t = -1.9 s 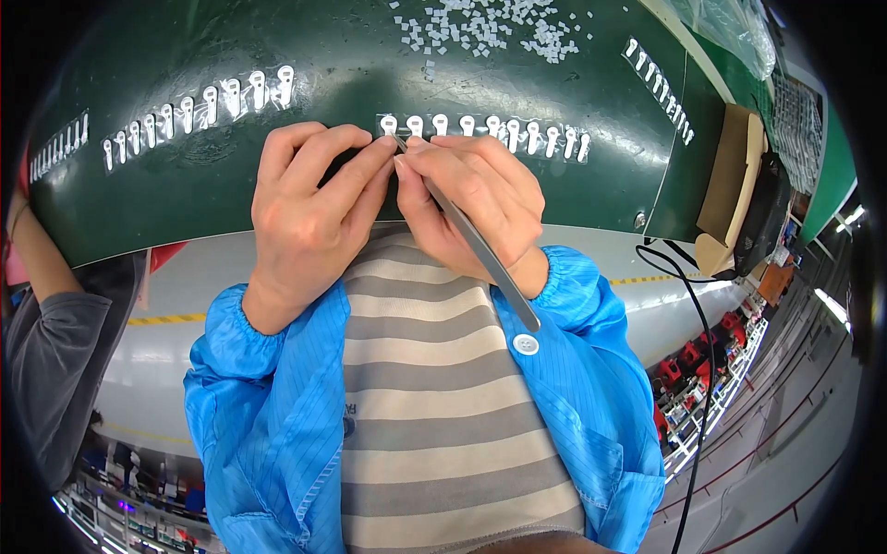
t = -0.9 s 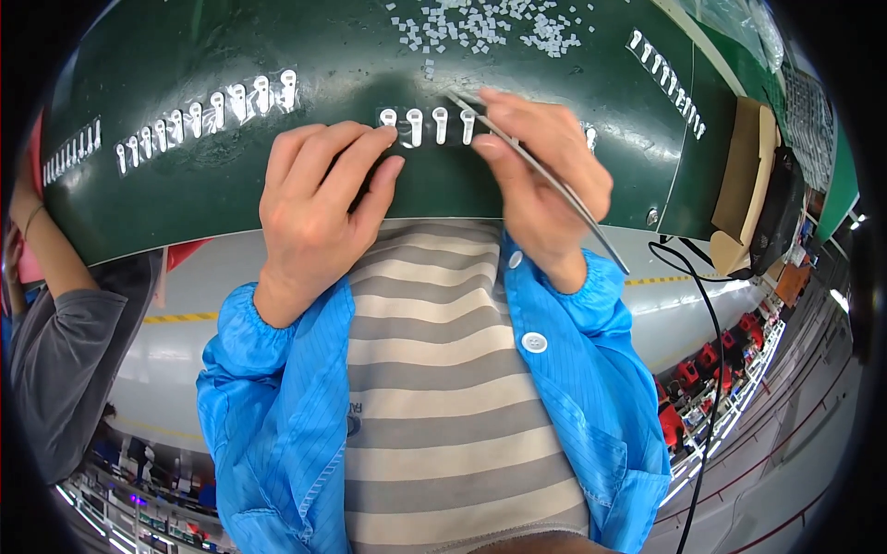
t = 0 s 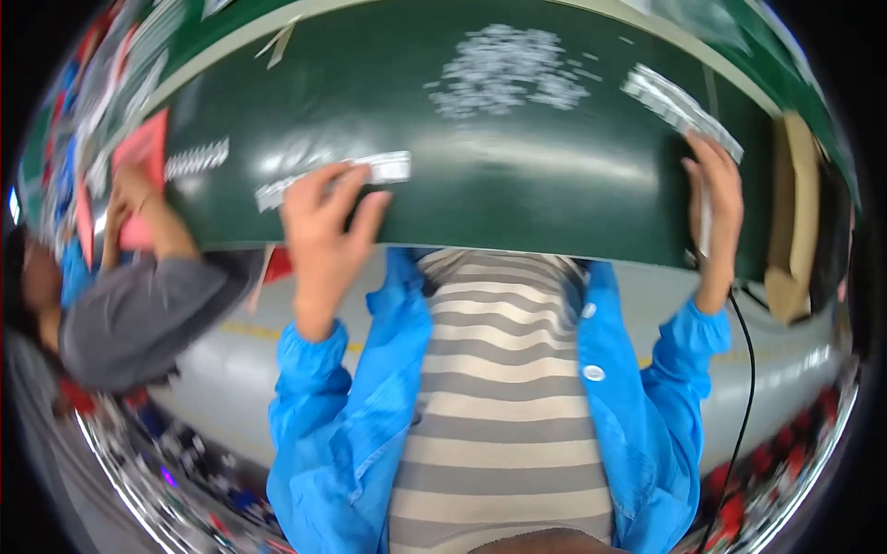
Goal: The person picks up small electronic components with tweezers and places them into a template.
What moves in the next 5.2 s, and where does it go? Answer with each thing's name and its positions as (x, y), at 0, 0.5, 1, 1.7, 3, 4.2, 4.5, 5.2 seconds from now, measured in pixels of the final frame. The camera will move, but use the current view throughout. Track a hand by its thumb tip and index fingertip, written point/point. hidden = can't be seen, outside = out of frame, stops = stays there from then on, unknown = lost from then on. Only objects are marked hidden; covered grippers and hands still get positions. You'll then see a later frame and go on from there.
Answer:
metal tweezers: (705, 211) (646, 160) (643, 168) (647, 163) (642, 170) (629, 169) (604, 145) (647, 140)
clear strip of white plastic parts: (333, 177) (483, 190) (488, 187) (488, 187) (488, 187) (489, 189) (444, 179) (441, 184)
clear strip of white plastic parts: (197, 159) (197, 159) (183, 175) (281, 222) (311, 114) (276, 117) stops
left hand: (376, 198)/(365, 173) (528, 225)/(533, 193) (236, 171)/(216, 160) (324, 250)/(324, 235) (267, 154)/(254, 143) (467, 219)/(477, 184) (433, 207)/(435, 156) (537, 219)/(537, 119)
right hand: (695, 162)/(691, 135) (622, 143)/(612, 118) (613, 150)/(608, 130) (622, 144)/(612, 124) (615, 148)/(607, 128) (588, 152)/(583, 127) (557, 135)/(550, 115) (612, 118)/(612, 97)

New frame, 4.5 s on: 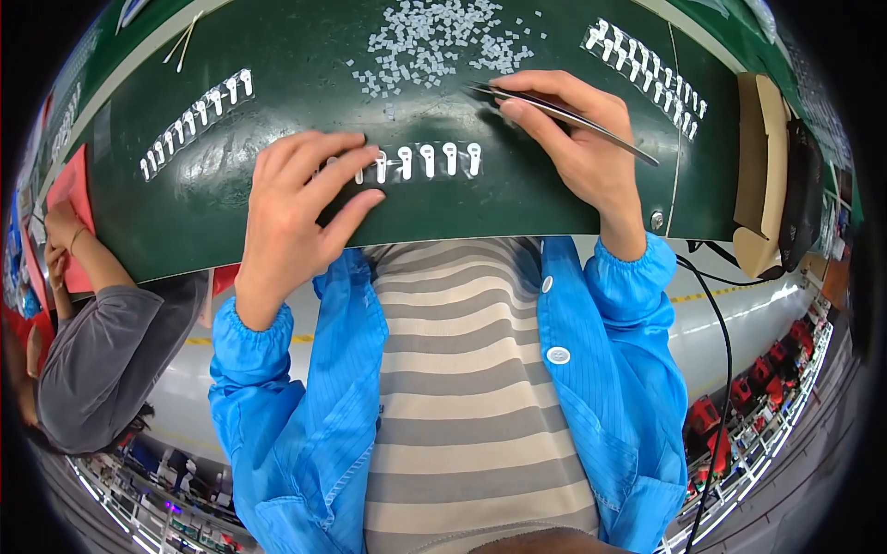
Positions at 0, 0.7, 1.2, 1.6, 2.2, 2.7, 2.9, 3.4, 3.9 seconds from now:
metal tweezers: (565, 115) (615, 108) (587, 114) (588, 140) (591, 152) (586, 158) (584, 168) (546, 251) (538, 252)
tiny grey square component: hidden hidden hidden hidden (476, 122) (476, 122) (487, 119) (485, 166) (484, 166)
left hand: (373, 197)/(369, 140) (490, 200)/(487, 88) (449, 218)/(463, 150) (445, 204)/(453, 178) (456, 220)/(468, 195) (460, 216)/(471, 187) (459, 227)/(470, 201) (459, 213)/(481, 182) (462, 211)/(477, 178)
right hand: (511, 105)/(502, 83) (574, 84)/(574, 61) (533, 104)/(528, 82) (530, 125)/(527, 109) (535, 137)/(533, 124) (532, 138)/(528, 125) (533, 140)/(531, 131) (508, 202)/(513, 195) (504, 203)/(506, 195)

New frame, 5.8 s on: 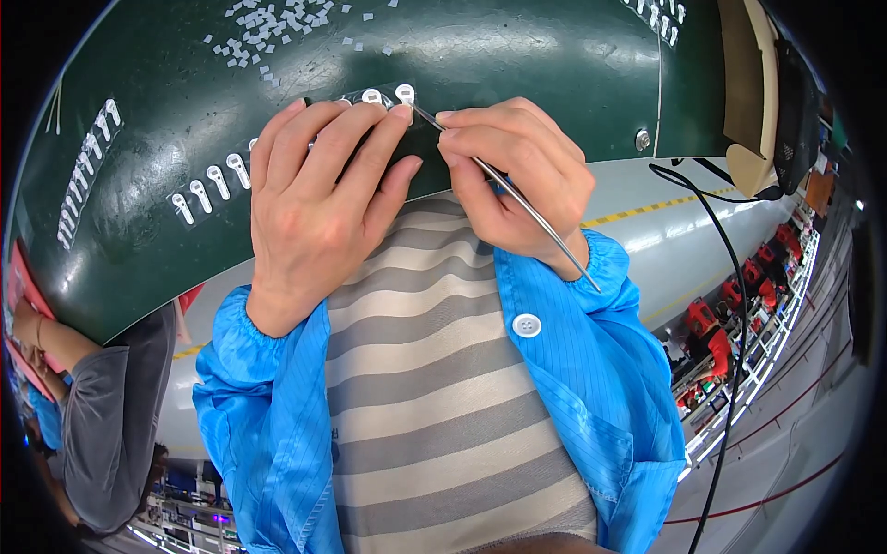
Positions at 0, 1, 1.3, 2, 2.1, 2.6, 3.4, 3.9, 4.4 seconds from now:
metal tweezers: (510, 190) (537, 157) (547, 53) (513, 23) (512, 25) (500, 189) (521, 174) (529, 37) (488, 195)
tiny grey square component: hidden hidden hidden (345, 40) (346, 41) (383, 98) hidden hidden hidden
tiny grey square component: hidden hidden hidden hidden hidden hidden hidden (367, 15) (374, 101)
left hand: (399, 163)/(402, 115) (395, 161)/(409, 106) (404, 167)/(410, 105) (385, 161)/(383, 118) (384, 158)/(381, 120) (382, 155)/(380, 114) (383, 152)/(383, 107) (383, 158)/(382, 119) (367, 150)/(370, 122)
right hand: (453, 141)/(449, 135) (464, 127)/(468, 112) (458, 47)/(464, 27) (413, 32)/(417, 10) (413, 35)/(417, 13) (430, 131)/(436, 120) (436, 115)/(437, 103) (431, 22)/(434, 3) (410, 133)/(416, 118)

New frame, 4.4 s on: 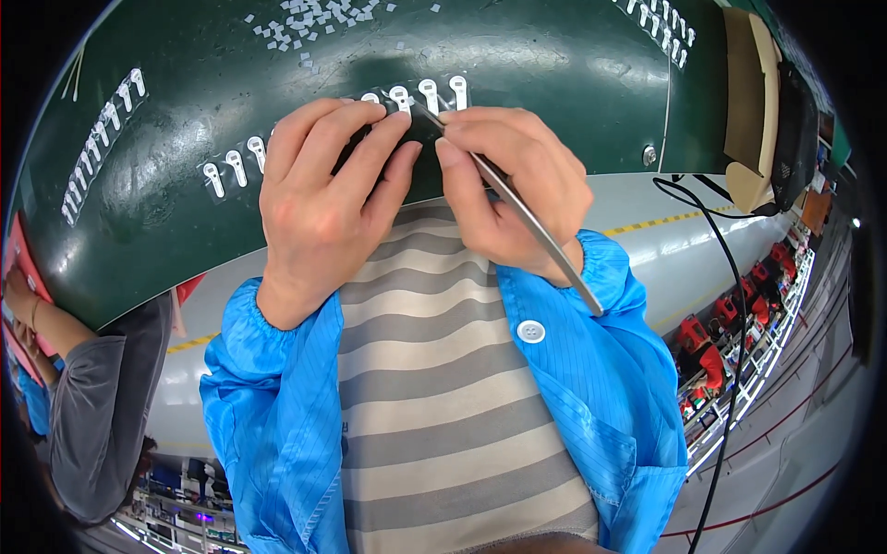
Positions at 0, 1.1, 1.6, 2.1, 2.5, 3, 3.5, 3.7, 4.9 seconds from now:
metal tweezers: (513, 198) (553, 142) (559, 101) (566, 108) (573, 89) (558, 89) (539, 92) (536, 97) (562, 44)
tiny grey square component: hidden hidden hidden hidden (435, 41) (400, 97) (384, 97) (383, 98) hidden
left hand: (393, 149)/(401, 121) (398, 145)/(404, 118) (398, 145)/(402, 115) (399, 151)/(406, 127) (372, 153)/(375, 133) (381, 146)/(388, 121) (383, 146)/(388, 119) (383, 146)/(388, 118) (389, 147)/(398, 112)
right hand: (441, 134)/(452, 120) (472, 100)/(483, 83) (478, 77)/(485, 54) (486, 75)/(495, 52) (496, 65)/(501, 43) (482, 83)/(473, 67) (456, 101)/(441, 90) (455, 103)/(439, 93) (482, 44)/(482, 26)

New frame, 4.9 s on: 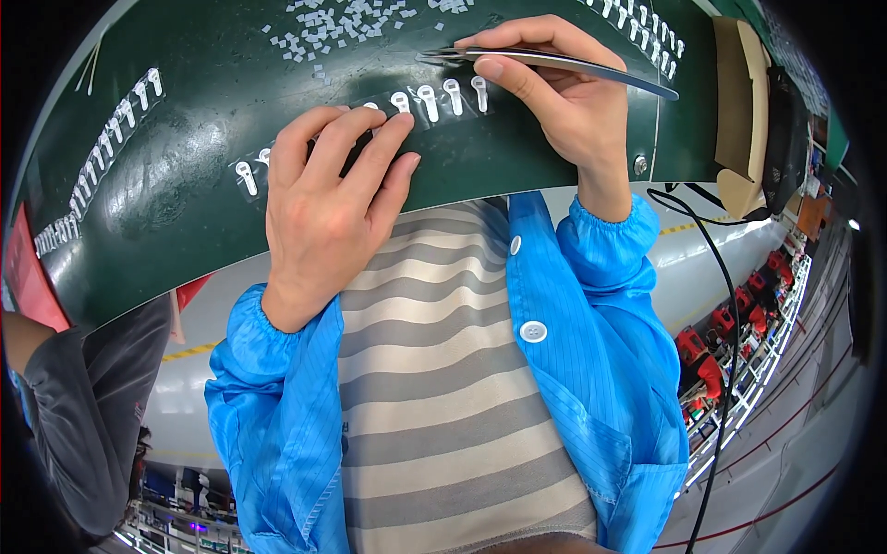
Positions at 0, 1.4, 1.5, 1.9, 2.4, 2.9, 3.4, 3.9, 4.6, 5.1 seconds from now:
metal tweezers: (557, 61) (511, 65) (485, 75) (478, 78) (537, 53) (525, 43) (511, 28) (510, 32) (506, 125) (460, 207)
left hand: (394, 157)/(404, 123) (381, 153)/(384, 128) (382, 155)/(384, 133) (373, 156)/(374, 135) (363, 162)/(361, 136) stops
right hand: (483, 61)/(483, 44) (422, 82)/(409, 63) (396, 84)/(380, 65) (395, 87)/(382, 70) (445, 57)/(442, 32) (437, 40)/(432, 19) (416, 27)/(411, 5) (412, 32)/(406, 12) (425, 99)/(420, 79) (401, 155)/(389, 150)

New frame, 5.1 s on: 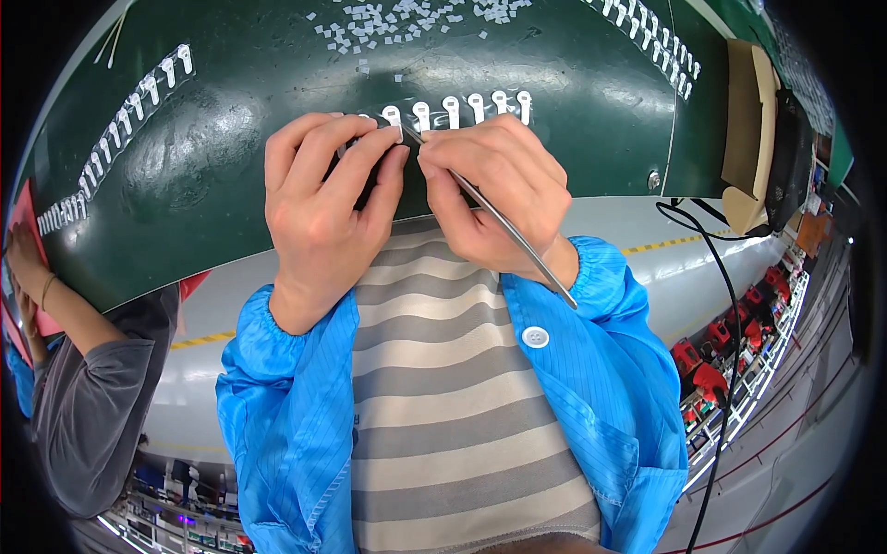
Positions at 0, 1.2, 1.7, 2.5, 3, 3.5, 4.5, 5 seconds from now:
metal tweezers: (492, 211) (544, 120) (524, 123) (518, 107) (501, 108) (507, 81) (472, 132) (502, 66)
tiny grey square component: (398, 78) (405, 78) (376, 114) hidden hidden hidden hidden hidden
tiny grey square component: hidden hidden hidden (359, 74) (359, 74) (359, 77) (329, 134) hidden
right hand: (436, 155)/(429, 150) (458, 96)/(456, 79) (441, 119)/(433, 104) (425, 115)/(416, 97) (412, 99)/(397, 81) (408, 85)/(408, 63) (387, 139)/(363, 121) (411, 69)/(411, 45)

